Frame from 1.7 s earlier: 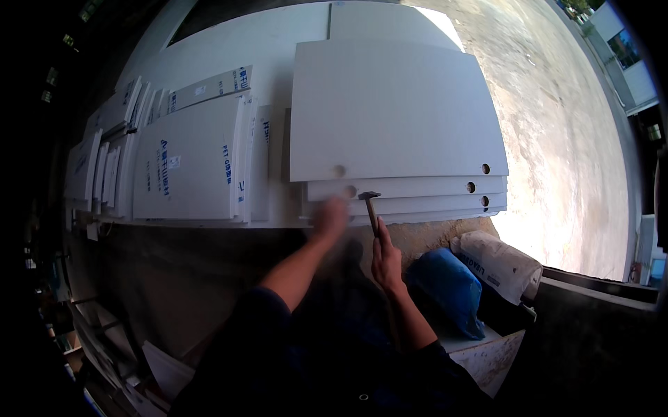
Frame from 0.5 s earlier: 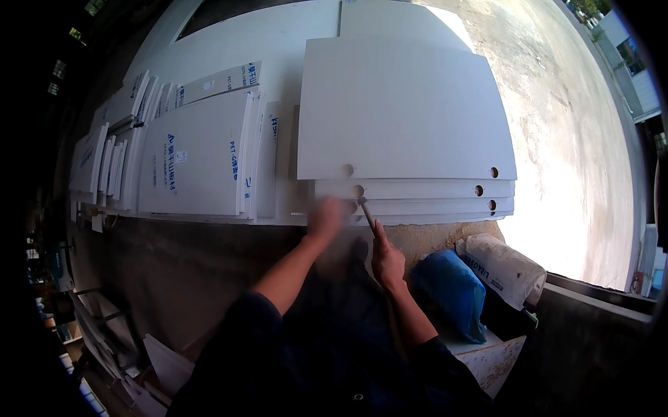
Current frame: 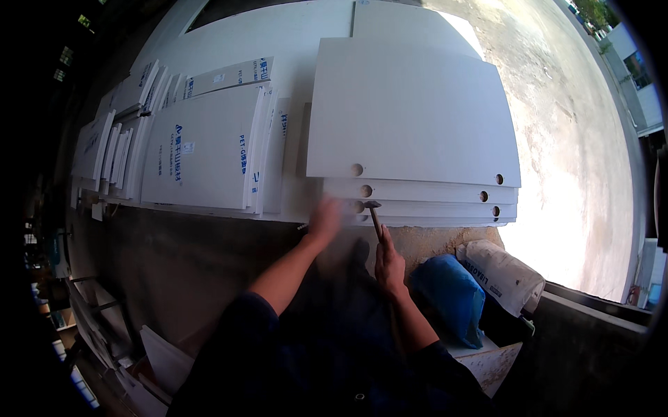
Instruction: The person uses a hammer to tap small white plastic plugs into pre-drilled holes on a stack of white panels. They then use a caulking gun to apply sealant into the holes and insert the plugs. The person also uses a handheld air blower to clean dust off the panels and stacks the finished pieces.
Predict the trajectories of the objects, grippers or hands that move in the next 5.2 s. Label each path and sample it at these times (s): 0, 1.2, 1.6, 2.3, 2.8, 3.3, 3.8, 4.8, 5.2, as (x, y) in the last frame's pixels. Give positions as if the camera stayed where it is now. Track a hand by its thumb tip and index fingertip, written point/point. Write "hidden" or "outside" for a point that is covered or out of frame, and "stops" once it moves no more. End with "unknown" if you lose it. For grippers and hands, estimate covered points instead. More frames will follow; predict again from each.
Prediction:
small wooden-handled hammer: (377, 224) (362, 225) (362, 219) (363, 230) (396, 227) (505, 231) (530, 190) (520, 184) (518, 184)
thin silver metal tool: hidden hidden hidden (305, 233) (303, 220) (304, 168) (298, 175) (287, 187) (297, 188)
left hand: (338, 209)/(337, 207) (341, 211)/(339, 209) (329, 216)/(324, 213) (313, 232)/(305, 228) (312, 224)/(303, 219) (316, 170)/(303, 164) (308, 175)/(302, 178) (296, 180)/(296, 183) (305, 180)/(299, 186)
right hand: (380, 250)/(384, 229) (369, 250)/(372, 225) (368, 248)/(368, 224) (371, 246)/(370, 223) (391, 247)/(391, 243) (485, 233)/(493, 225) (522, 192)/(523, 191) (513, 187)/(508, 196) (511, 187)/(507, 194)

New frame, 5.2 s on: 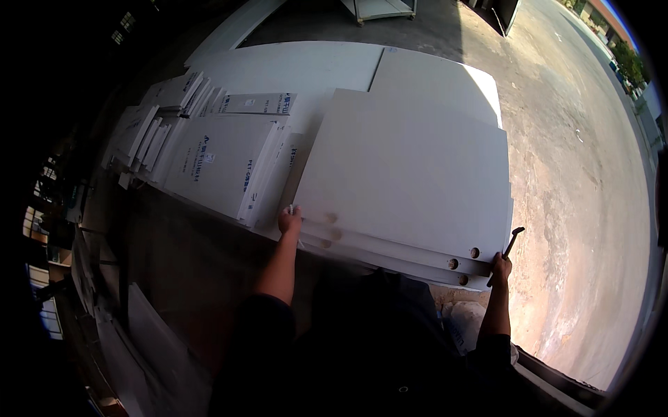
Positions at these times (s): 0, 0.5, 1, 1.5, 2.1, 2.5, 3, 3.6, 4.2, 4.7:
small wooden-handled hammer: (507, 250) (355, 246) (256, 283) (277, 371) outside outside outside outside stops
thin silver metal tool: (291, 211) (318, 278) (238, 304) hidden hidden hidden outside outside stops
left hand: (300, 206)/(294, 210) (315, 262)/(320, 261) (260, 286)/(266, 278) (286, 369)/(286, 359) outside outside outside outside outside outside
right hand: (498, 252)/(494, 258) (367, 264)/(366, 259) (283, 295)/(285, 287) (288, 352)/(285, 353) outside outside outside outside outside outside

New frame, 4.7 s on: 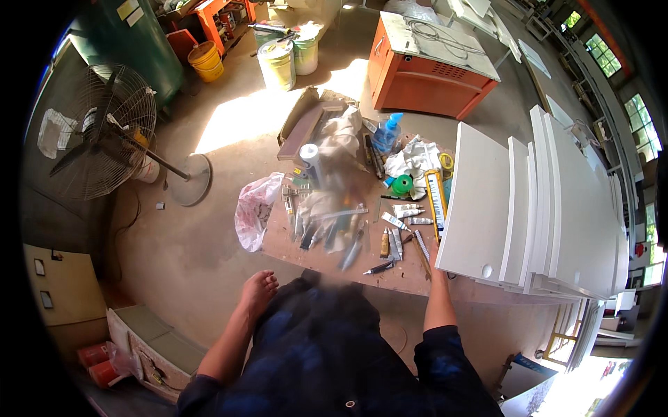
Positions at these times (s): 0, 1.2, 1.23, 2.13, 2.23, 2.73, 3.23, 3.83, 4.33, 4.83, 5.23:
yellow caulking gun: (436, 203) (281, 300) (273, 297) (295, 338) (288, 341) (294, 346) (295, 343) (300, 351) (302, 360) (292, 340) (291, 345)
left hand: (269, 272)/(272, 273) (264, 267)/(285, 274) (257, 266)/(279, 274) (272, 224)/(274, 219) (272, 228)/(275, 222) (275, 228)/(276, 225) (265, 215)/(269, 218) (274, 229)/(272, 228) (277, 233)/(279, 229) (277, 233)/(280, 230) (279, 236)/(279, 235)
right hand: (433, 242)/(444, 239) (314, 346)/(308, 319) (305, 341)/(300, 316) (301, 381)/(317, 382) (297, 381)/(313, 380) (297, 395)/(308, 397) (297, 389)/(316, 393) (301, 399)/(314, 397) (303, 408)/(315, 406) (293, 389)/(300, 388) (292, 394)/(298, 392)

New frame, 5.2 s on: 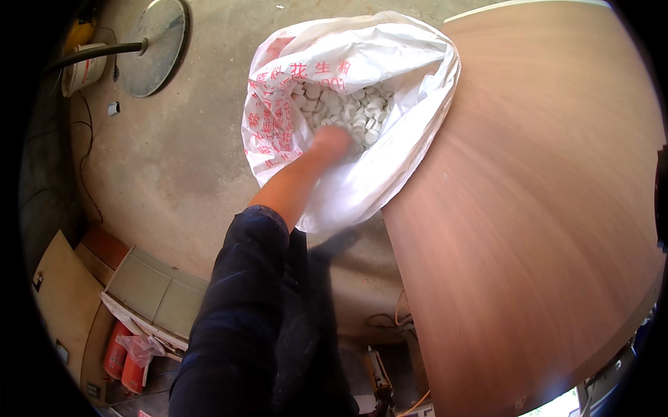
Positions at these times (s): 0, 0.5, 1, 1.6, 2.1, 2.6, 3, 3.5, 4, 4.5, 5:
yellow caulking gun: (378, 377) (380, 379) (369, 415) (436, 398) (494, 396) (518, 372) (551, 368) (558, 364) (573, 345) (574, 336) (574, 338)
handful of white plastic plugs: hidden (281, 170) outside outside (542, 394) (566, 361) (567, 354) (572, 344) (578, 329) stops
left hand: (344, 151)/(343, 145) (275, 151)/(291, 151) outside outside (546, 391)/(542, 393) (569, 359)/(565, 361) (570, 353)/(566, 354) (572, 344)/(571, 346) (579, 329)/(577, 330) stops
right hand: (370, 415)/(374, 410) (369, 409)/(378, 401) outside (427, 406)/(424, 400) (492, 400)/(487, 398) (519, 372)/(515, 371) (544, 374)/(545, 371) (553, 371)/(552, 368) (569, 348)/(568, 348) (571, 340)/(570, 341) (573, 345)/(572, 344)

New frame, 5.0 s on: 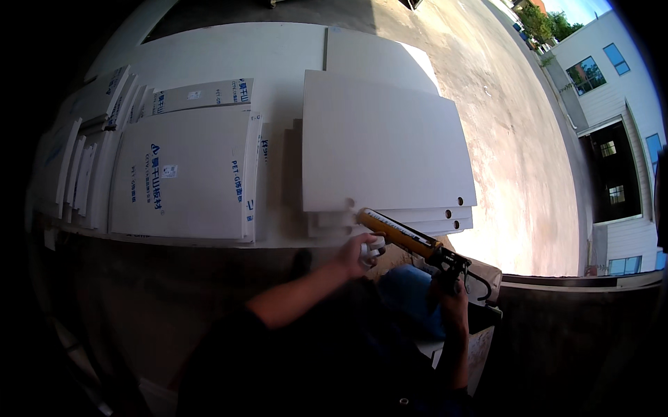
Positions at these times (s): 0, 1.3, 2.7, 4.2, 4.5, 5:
yellow caulking gun: (415, 243) (419, 250) (413, 254) (511, 232) (515, 228) (509, 245)
handful of white plastic plugs: (371, 250) (379, 260) (373, 266) (376, 244) (374, 242) (370, 242)
left hand: (373, 236)/(379, 234) (384, 247)/(392, 248) (379, 253)/(383, 254) (380, 232)/(384, 230) (377, 230)/(382, 228) (374, 231)/(378, 229)
right hand: (435, 284)/(435, 280) (445, 294)/(441, 291) (460, 295)/(438, 296) (508, 263)/(507, 263) (536, 258)/(514, 253) (505, 284)/(507, 278)

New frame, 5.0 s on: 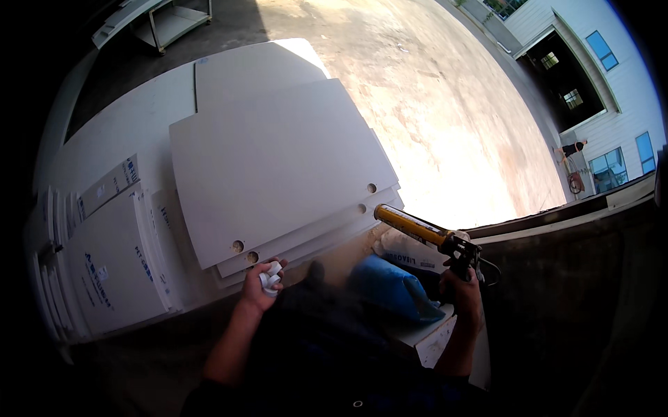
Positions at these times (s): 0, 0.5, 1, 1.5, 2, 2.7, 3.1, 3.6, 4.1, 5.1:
yellow caulking gun: (426, 231) (417, 231) (417, 227) (435, 235) (431, 237) (441, 224) (325, 154) (297, 147) stops
handful of white plastic plugs: (270, 277) (268, 277) (269, 277) (271, 278) (271, 278) (268, 277) (267, 284) (240, 297) (227, 280) (236, 286)
left hand: (268, 265)/(274, 260) (266, 265)/(272, 260) (267, 265)/(274, 260) (270, 265)/(277, 261) (270, 265)/(277, 261) (266, 264)/(271, 258) (261, 274)/(264, 267) (229, 286)/(232, 285) (219, 271)/(223, 268) (226, 265)/(238, 267)
right hand: (446, 272)/(449, 263) (433, 267)/(435, 262) (474, 249)/(443, 252) (450, 271)/(453, 264) (442, 269)/(445, 265) (487, 260)/(464, 253) (345, 195)/(341, 182) (302, 241)/(285, 212) (293, 238)/(277, 211) (243, 273)/(236, 268)

